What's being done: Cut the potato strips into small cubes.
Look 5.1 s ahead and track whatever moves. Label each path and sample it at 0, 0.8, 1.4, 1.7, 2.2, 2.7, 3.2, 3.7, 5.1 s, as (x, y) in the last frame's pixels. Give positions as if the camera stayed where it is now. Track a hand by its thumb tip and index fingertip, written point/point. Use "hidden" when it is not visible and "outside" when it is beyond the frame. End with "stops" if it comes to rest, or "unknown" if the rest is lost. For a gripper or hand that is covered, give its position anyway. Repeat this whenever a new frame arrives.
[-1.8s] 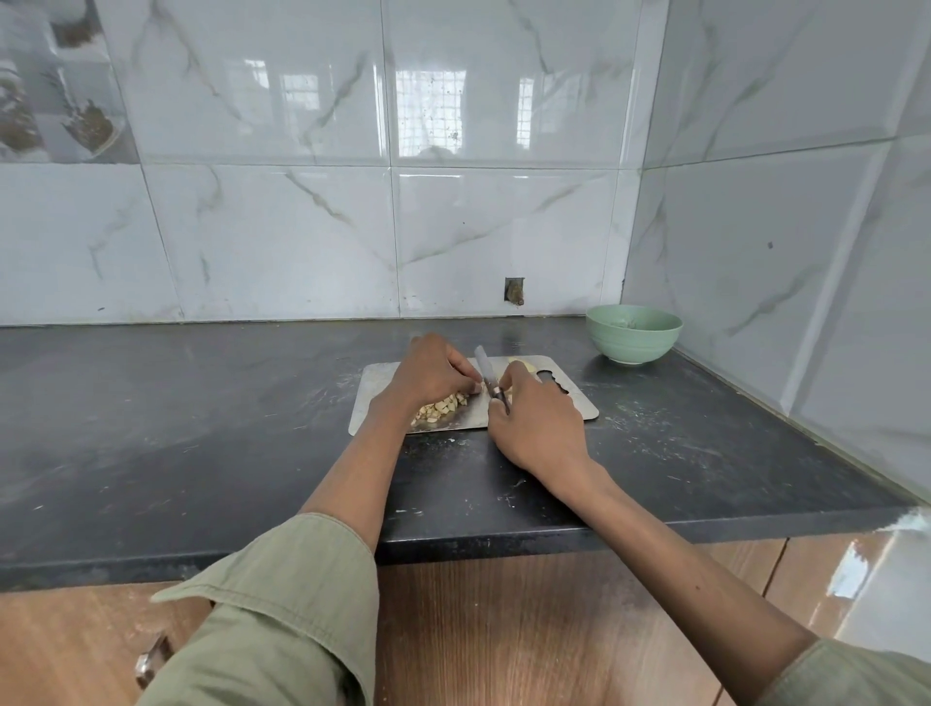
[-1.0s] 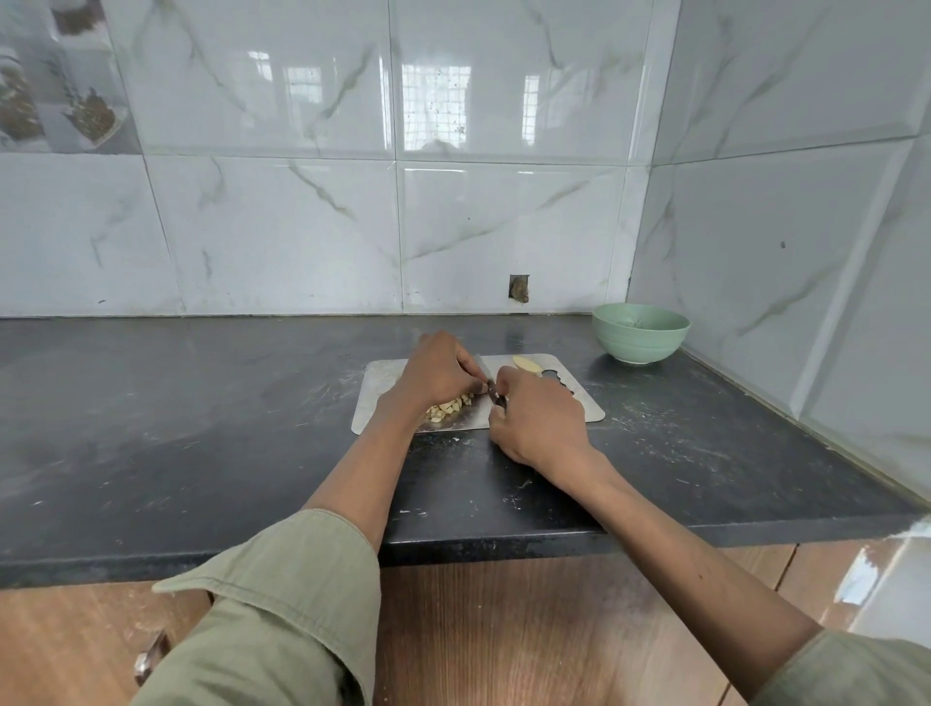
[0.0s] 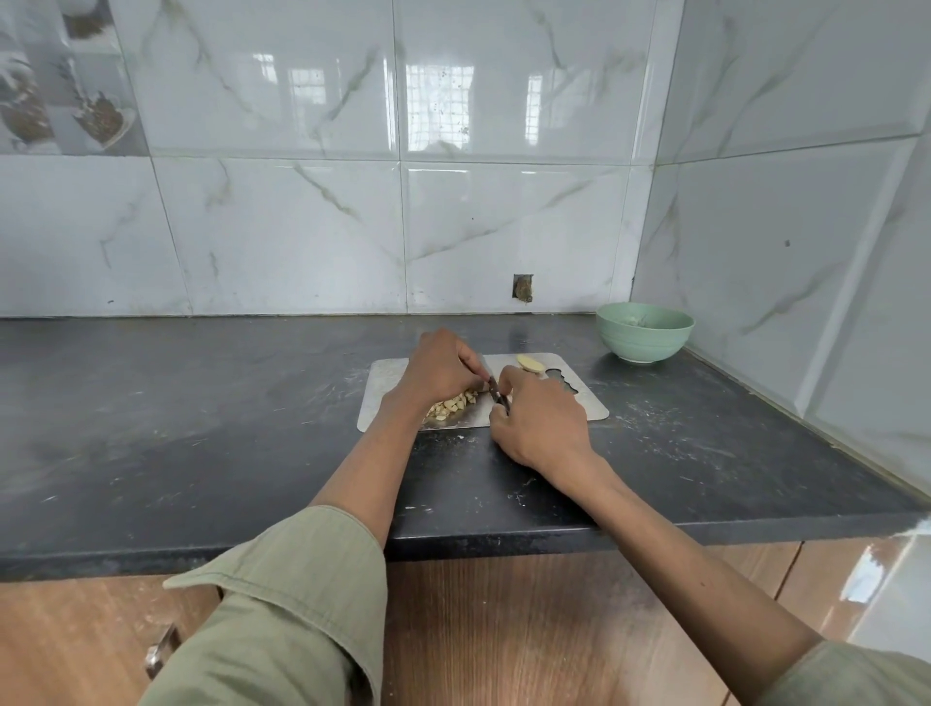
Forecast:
small knife with black handle: (493, 389) (526, 360) (536, 348) (537, 348) (582, 351) (580, 342) (579, 377) (586, 391) (488, 384)
bunch of potato strips: (486, 387) (515, 382) (515, 382) (515, 382) (515, 382) (515, 382) (515, 382) (515, 382) (468, 388)
left hand: (480, 391)/(486, 382) (495, 365)/(489, 361) (537, 355)/(539, 347) (529, 356)/(528, 366) (504, 360)/(500, 365) (510, 341)/(495, 363) (499, 343)/(496, 355) (451, 317)/(446, 357) (455, 344)/(447, 377)
right hand: (505, 402)/(504, 391) (544, 362)/(552, 365) (564, 358)/(550, 348) (564, 361)/(552, 346) (620, 364)/(600, 347) (609, 356)/(603, 342) (611, 390)/(605, 384) (615, 404)/(612, 399) (499, 388)/(504, 390)

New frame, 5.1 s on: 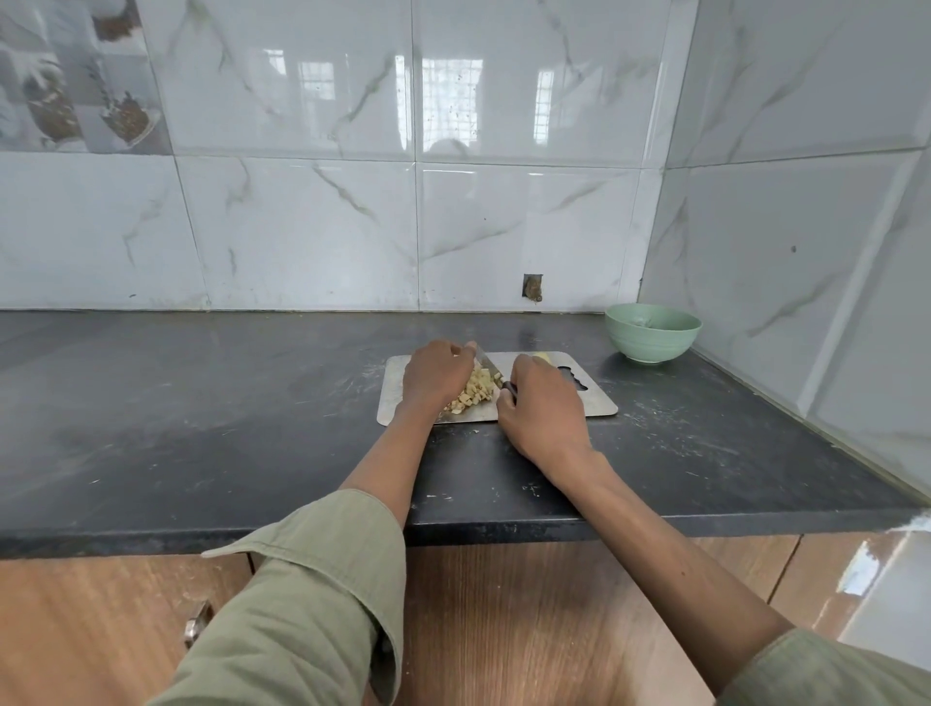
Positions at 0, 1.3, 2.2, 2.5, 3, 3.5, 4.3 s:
small knife with black handle: (502, 381) (516, 368) (570, 318) (571, 320) (565, 325) (568, 324) (564, 335)
uncut potato slice: (543, 358) (543, 358) (543, 358) (543, 358) hidden hidden (539, 378)
left hand: (469, 342)/(461, 374) (481, 351)/(485, 313) (512, 347)/(501, 370) (542, 358)/(535, 340) (544, 363)/(542, 375) (536, 362)/(545, 356) (540, 379)/(537, 374)
right hand: (512, 385)/(518, 387) (525, 374)/(532, 382) (578, 323)/(588, 345) (581, 324)/(587, 348) (572, 328)/(580, 352) (577, 326)/(584, 349) (573, 336)/(585, 355)

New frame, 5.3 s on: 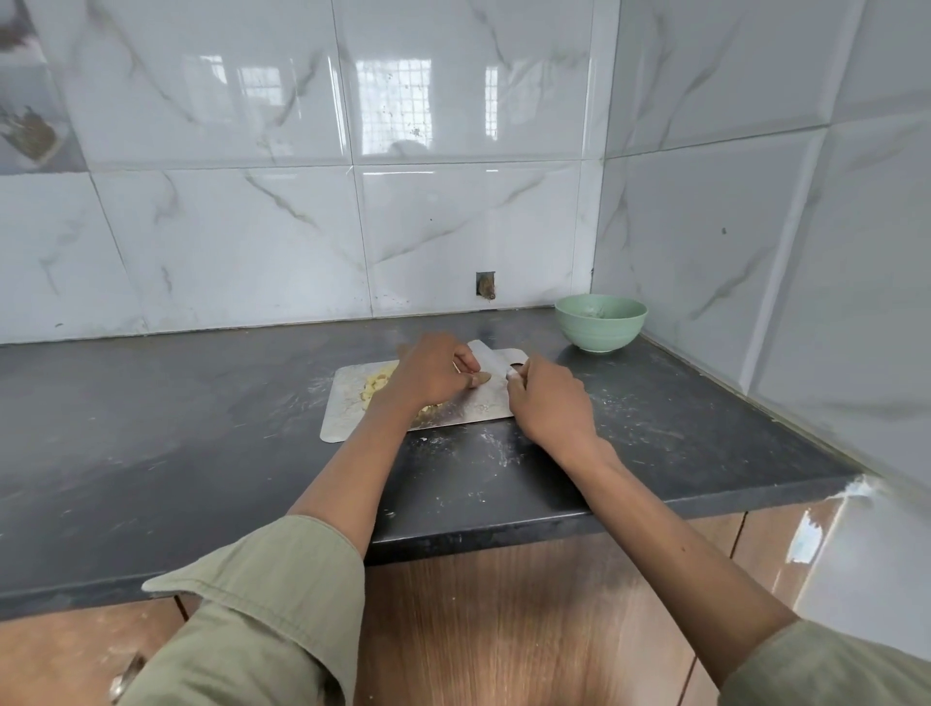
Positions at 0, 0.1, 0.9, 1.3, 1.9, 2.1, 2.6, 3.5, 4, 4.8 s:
small knife with black handle: (506, 373) (504, 375) (504, 376) (494, 381) (489, 379) (486, 377) (488, 383) (492, 381) (489, 379) (484, 382)
right hand: (517, 369)/(526, 375) (518, 373)/(527, 376) (508, 383)/(518, 377) (501, 389)/(504, 377) (497, 391)/(493, 384) (490, 390)/(490, 386) (498, 398)/(494, 390) (493, 387)/(498, 382) (496, 395)/(493, 387) (493, 398)/(490, 390)

